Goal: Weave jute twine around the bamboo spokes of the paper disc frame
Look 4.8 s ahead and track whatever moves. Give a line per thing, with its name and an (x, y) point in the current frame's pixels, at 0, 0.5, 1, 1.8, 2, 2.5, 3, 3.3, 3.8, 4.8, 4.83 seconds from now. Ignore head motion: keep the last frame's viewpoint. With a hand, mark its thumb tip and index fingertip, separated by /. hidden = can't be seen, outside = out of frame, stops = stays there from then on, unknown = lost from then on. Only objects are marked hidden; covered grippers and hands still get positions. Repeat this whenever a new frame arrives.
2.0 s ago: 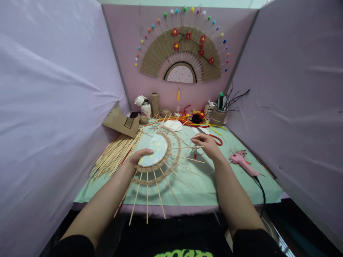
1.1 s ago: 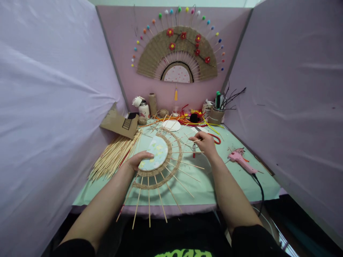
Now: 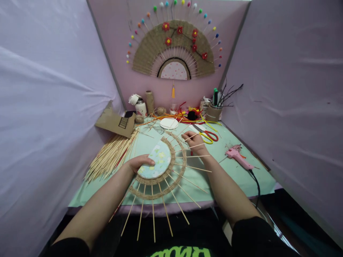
half-disc fan frame with bamboo spokes: (161, 163) (164, 164) (165, 163) (164, 171) (164, 170) (158, 165) (159, 165) (161, 165) (163, 165) stops
jute twine strand: (180, 136) (178, 135) (179, 134) (184, 137) (180, 129) (161, 126) (155, 128) (157, 127) (156, 128) (162, 123) (162, 123)
left hand: (153, 165)/(162, 162) (157, 164)/(163, 160) (171, 139)/(174, 138) (171, 148)/(177, 146) (170, 146)/(176, 144) (161, 139)/(167, 136) (157, 139)/(162, 132) (158, 136)/(164, 134) (157, 134)/(163, 130) (159, 137)/(164, 133) (159, 137)/(164, 133)
right hand: (182, 135)/(183, 139) (179, 135)/(180, 139) (180, 134)/(181, 138) (191, 129)/(189, 130) (187, 124)/(187, 125) (163, 124)/(166, 125) (156, 130)/(159, 131) (158, 127)/(161, 129) (157, 127)/(160, 127) (164, 115)/(167, 113) (164, 115)/(167, 112)

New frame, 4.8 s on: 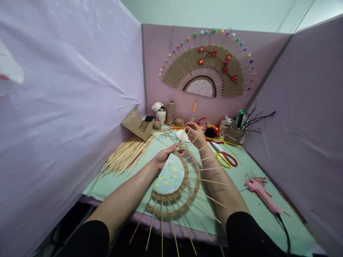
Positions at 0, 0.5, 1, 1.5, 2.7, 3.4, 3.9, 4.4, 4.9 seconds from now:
half-disc fan frame with bamboo spokes: (176, 178) (178, 180) (176, 178) (170, 175) (172, 179) (169, 176) (165, 177) stops
jute twine strand: (182, 133) (174, 136) (177, 139) (181, 141) (186, 133) (182, 148) (182, 152) (183, 151) (189, 145)
left hand: (177, 147)/(182, 144) (180, 148)/(184, 146) (178, 143)/(181, 146) (172, 141)/(173, 141) (177, 145)/(177, 143) (172, 140)/(175, 135) (169, 136)/(173, 140) (170, 140)/(170, 142) (171, 145)/(170, 143)
right hand: (186, 126)/(188, 124) (175, 137)/(177, 135) unknown

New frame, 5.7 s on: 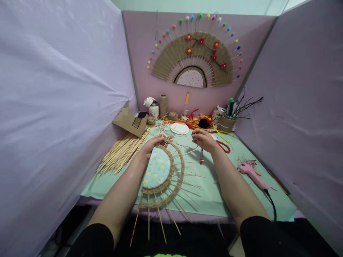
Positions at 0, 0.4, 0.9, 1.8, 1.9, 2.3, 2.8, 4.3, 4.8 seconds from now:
half-disc fan frame with bamboo spokes: (162, 170) (161, 170) (163, 171) (159, 163) (159, 162) (160, 159) (161, 155) (157, 150) (155, 146)
jute twine strand: (185, 138) (180, 148) (180, 149) (185, 138) (186, 137) (186, 137) (179, 144) (184, 136) (178, 143)
left hand: (165, 138)/(164, 136) (162, 137)/(164, 135) (161, 144)/(171, 135) (153, 140)/(162, 129) (154, 140)/(163, 129) (153, 138)/(161, 128) (149, 137)/(159, 127) (142, 135)/(151, 125) (140, 134)/(148, 125)
right hand: (193, 136)/(193, 133) (188, 155)/(184, 153) (186, 157)/(183, 157) (192, 137)/(193, 137) (193, 135)/(194, 135) (194, 133)/(193, 134) (189, 133)/(182, 144) (195, 128)/(190, 135) (187, 134)/(180, 142)

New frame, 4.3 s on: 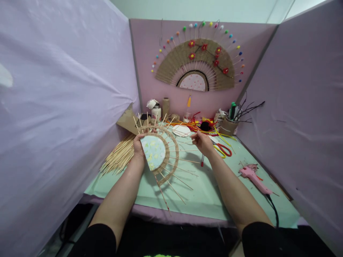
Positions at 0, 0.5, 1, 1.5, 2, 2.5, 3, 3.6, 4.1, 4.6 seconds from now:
half-disc fan frame with bamboo spokes: (159, 151) (157, 147) (160, 150) (161, 150) (167, 146) (162, 136) (160, 134) (158, 134) (157, 133) (163, 136)
jute twine strand: (185, 138) (179, 145) (181, 150) (179, 147) (183, 143) (184, 140) (188, 142) (190, 140) (186, 138) (180, 151)
left hand: (145, 135)/(153, 126) (143, 134)/(150, 127) (147, 136)/(155, 129) (148, 136)/(156, 131) (158, 135)/(163, 133) (158, 135)/(160, 130) (156, 133)/(156, 128) (155, 133)/(156, 128) (153, 133)/(154, 128) (158, 135)/(159, 130)
right hand: (197, 130)/(192, 137) (189, 136)/(182, 144) (183, 143)/(188, 150) (180, 144)/(178, 146) (182, 140)/(181, 143) (185, 138)/(182, 137) (195, 141)/(193, 140) (198, 138)/(197, 137) (194, 140)/(190, 138) (183, 153)/(179, 153)

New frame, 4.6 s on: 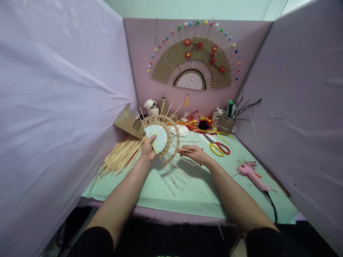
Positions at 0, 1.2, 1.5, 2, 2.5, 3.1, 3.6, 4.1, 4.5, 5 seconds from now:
half-disc fan frame with bamboo spokes: (161, 136) (166, 137) (159, 132) (147, 127) (149, 126) (148, 126) (165, 124) (163, 127) (164, 128) (160, 127)
jute twine strand: (178, 151) (185, 144) (182, 144) (180, 143) (185, 140) (181, 140) (196, 137) (189, 149) (190, 151) (194, 152)
left hand: (156, 135)/(157, 130) (168, 144)/(174, 140) (163, 141)/(168, 135) (155, 136)/(158, 131) (158, 137)/(159, 131) (157, 135)/(161, 130) (177, 134)/(177, 125) (176, 142)/(181, 132) (176, 142)/(185, 135) (175, 141)/(181, 133)
right hand: (181, 152)/(177, 153) (185, 142)/(182, 140) (185, 143)/(179, 140) (188, 142)/(184, 142) (194, 136)/(193, 139) (191, 141)/(185, 140) (203, 141)/(199, 136) (194, 152)/(188, 147) (192, 155)/(187, 151) (204, 146)/(204, 149)

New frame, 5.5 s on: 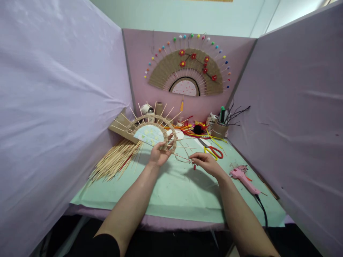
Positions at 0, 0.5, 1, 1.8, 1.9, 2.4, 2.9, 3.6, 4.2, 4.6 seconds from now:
half-disc fan frame with bamboo spokes: (152, 131) (152, 133) (151, 131) (166, 135) (170, 137) (169, 137) (166, 137) (165, 134) (167, 135) (173, 138)
jute twine strand: (183, 158) (174, 162) (178, 160) (192, 156) (194, 155) (195, 154) (195, 151) (200, 149) stops
left hand: (166, 142)/(171, 134) (165, 139)/(172, 138) (165, 137)/(171, 137) (174, 144)/(184, 147) (178, 147)/(187, 151) (180, 150)/(191, 153) (176, 148)/(187, 150) (174, 147)/(183, 149) (175, 149)/(184, 151) (178, 155)/(189, 158)
right hand: (192, 159)/(189, 159) (176, 166)/(171, 164) (180, 164)/(177, 161) (194, 151)/(193, 154) (196, 150)/(194, 154) (197, 150)/(195, 153) (201, 148)/(201, 150) (211, 145)/(210, 145) (210, 145)/(209, 147) (202, 148)/(201, 150)

